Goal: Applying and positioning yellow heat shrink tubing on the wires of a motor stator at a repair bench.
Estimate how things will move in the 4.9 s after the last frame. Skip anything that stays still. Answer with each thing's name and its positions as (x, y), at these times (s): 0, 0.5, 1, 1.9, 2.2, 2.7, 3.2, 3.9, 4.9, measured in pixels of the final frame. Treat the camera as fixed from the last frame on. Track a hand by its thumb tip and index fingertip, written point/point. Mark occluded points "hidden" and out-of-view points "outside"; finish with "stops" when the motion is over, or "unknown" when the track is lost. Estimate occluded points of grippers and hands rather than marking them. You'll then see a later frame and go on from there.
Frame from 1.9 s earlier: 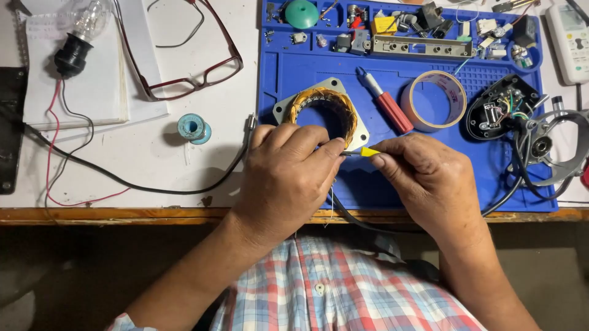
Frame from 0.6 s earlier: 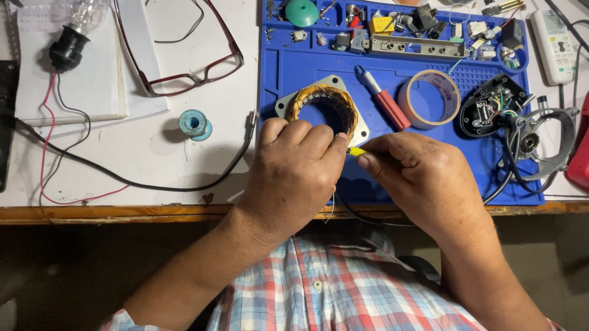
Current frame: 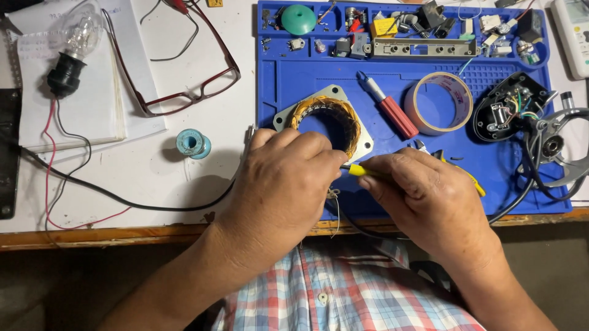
left hand: (331, 161)/(328, 178) (338, 172)/(337, 167) (336, 167)/(336, 162) (333, 164)/(330, 166) (335, 161)/(331, 164) (337, 168)/(333, 163) (339, 169)/(332, 167) (338, 164)/(334, 161) (342, 166)/(338, 161)
right hand: (364, 180)/(368, 167) (363, 177)/(363, 165) (360, 161)/(358, 179) (364, 161)/(379, 183) (364, 159)/(367, 180) (361, 161)/(373, 183) (365, 160)/(379, 185) (362, 161)/(368, 181) (360, 161)/(360, 175)

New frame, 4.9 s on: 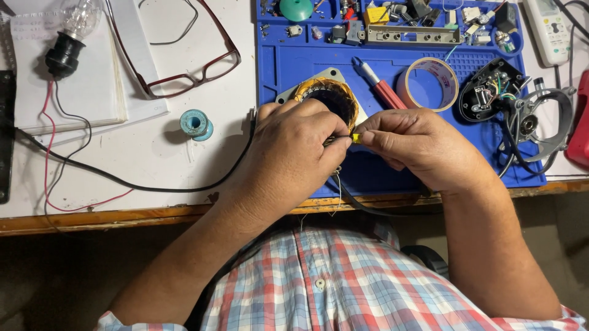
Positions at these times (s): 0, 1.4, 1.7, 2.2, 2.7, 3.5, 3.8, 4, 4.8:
yellow heat shrink tubing: (356, 138) (356, 141) (355, 139) (358, 136) (366, 130) (366, 144) (367, 144) (366, 141) (363, 129)
right hand: (363, 136)/(362, 151) (362, 140)/(354, 147) (361, 139)/(351, 145) (364, 137)/(358, 148) (374, 130)/(370, 144) (372, 157)/(352, 125) (372, 156)/(353, 125) (377, 152)/(354, 127) (371, 134)/(368, 129)

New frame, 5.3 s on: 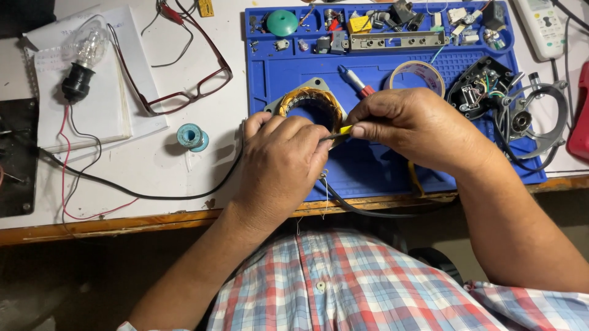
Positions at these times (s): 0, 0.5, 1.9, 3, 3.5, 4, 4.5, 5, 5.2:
left hand: (329, 141)/(327, 138) (328, 138)/(326, 138) (331, 144)/(327, 141) (333, 148)/(325, 140) (320, 146)/(324, 140) (320, 144)/(325, 135) (320, 138)/(328, 135) stops
right hand: (351, 134)/(346, 129) (352, 143)/(344, 134) (341, 125)/(337, 134) (338, 126)/(338, 135) (347, 132)/(347, 132) (346, 137)/(347, 121) (343, 137)/(348, 128) stops

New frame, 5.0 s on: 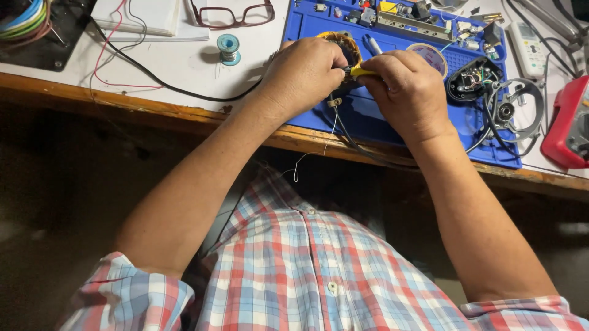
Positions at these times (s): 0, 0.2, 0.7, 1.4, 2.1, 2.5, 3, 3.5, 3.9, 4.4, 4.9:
yellow heat shrink tubing: (361, 72) (359, 71) (358, 71) (358, 73) (358, 74) (359, 74) (356, 75) (349, 75) (350, 76) (352, 82) (353, 80)
black power cable with lead wires: (353, 144) (354, 145) (354, 146) (351, 146) (352, 146) (353, 145) (352, 146) (349, 144) (349, 145) (349, 137) (349, 132)
left hand: (339, 70)/(345, 79) (338, 68)/(344, 80) (340, 71)/(346, 68) (332, 68)/(342, 77) (332, 68)/(340, 75) (333, 67)/(341, 74) (331, 72)/(332, 59) (328, 79)/(333, 73) (330, 84)/(333, 78) (333, 75)/(335, 74) (334, 82)/(331, 74)
right hand: (360, 71)/(367, 65) (359, 73)/(366, 66) (356, 76)/(363, 66) (359, 76)/(363, 68) (359, 76)/(364, 68) (359, 77)/(364, 69) (355, 77)/(360, 67) (349, 78)/(354, 68) (348, 83)/(348, 63) (361, 79)/(369, 83) (359, 81)/(361, 71)

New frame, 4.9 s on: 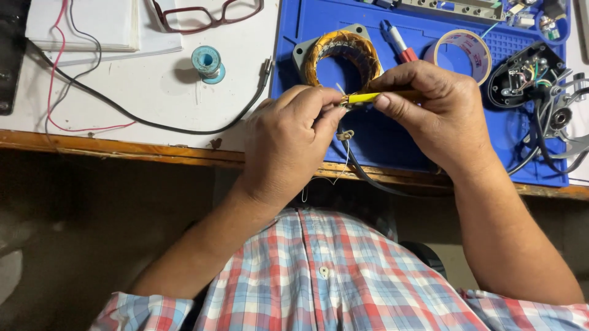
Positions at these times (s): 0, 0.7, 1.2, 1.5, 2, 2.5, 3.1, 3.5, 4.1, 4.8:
left hand: (341, 107)/(337, 102) (339, 102)/(335, 109) (339, 101)/(335, 106) (335, 99)/(335, 111) (340, 96)/(337, 110) (335, 96)/(341, 105) (345, 101)/(338, 103) (341, 93)/(343, 107) (336, 93)/(338, 119) (338, 95)/(339, 116)
right hand: (372, 100)/(376, 85) (367, 101)/(369, 93) (368, 100)/(372, 88) (366, 100)/(367, 92) (360, 99)/(362, 91) (377, 94)/(383, 96) (378, 90)/(386, 93) (383, 88)/(392, 94) (376, 96)/(382, 96) (371, 98)/(375, 84)

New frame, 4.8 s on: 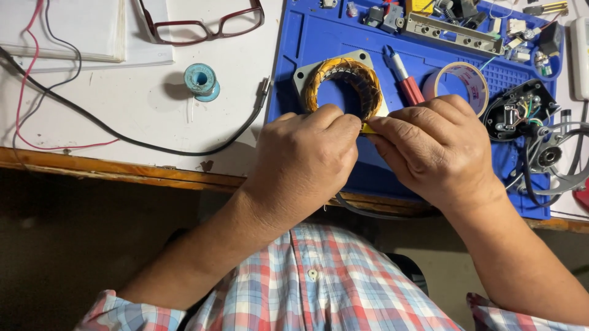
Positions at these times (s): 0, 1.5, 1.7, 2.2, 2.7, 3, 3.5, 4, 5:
yellow heat shrink tubing: (367, 129) (367, 127) (364, 128) (363, 126) (360, 126) (370, 126) (361, 126) (380, 122) (367, 116)
motor stator with copper windings: (341, 91) (342, 91) (342, 90) (342, 91) (343, 91) (342, 92) (343, 91) (347, 90) (357, 89)
black power cable with lead wires: (354, 209) (353, 208) (353, 208) (355, 208) (354, 208) (356, 207) (355, 208) (361, 208) (371, 214)
left hand: (337, 126)/(337, 151) (339, 119)/(336, 147) (337, 120)/(335, 147) (330, 122)/(331, 151) (333, 116)/(333, 146) (335, 121)/(334, 143) (334, 119)/(337, 141) (353, 118)/(357, 129) (363, 131)/(357, 121)
right hand: (371, 131)/(375, 118) (371, 130)/(378, 122) (365, 129)/(371, 122) (361, 130)/(369, 122) (356, 128)/(360, 119) (375, 126)/(377, 117) (363, 129)/(365, 119) (385, 126)/(390, 112) (382, 106)/(376, 104)

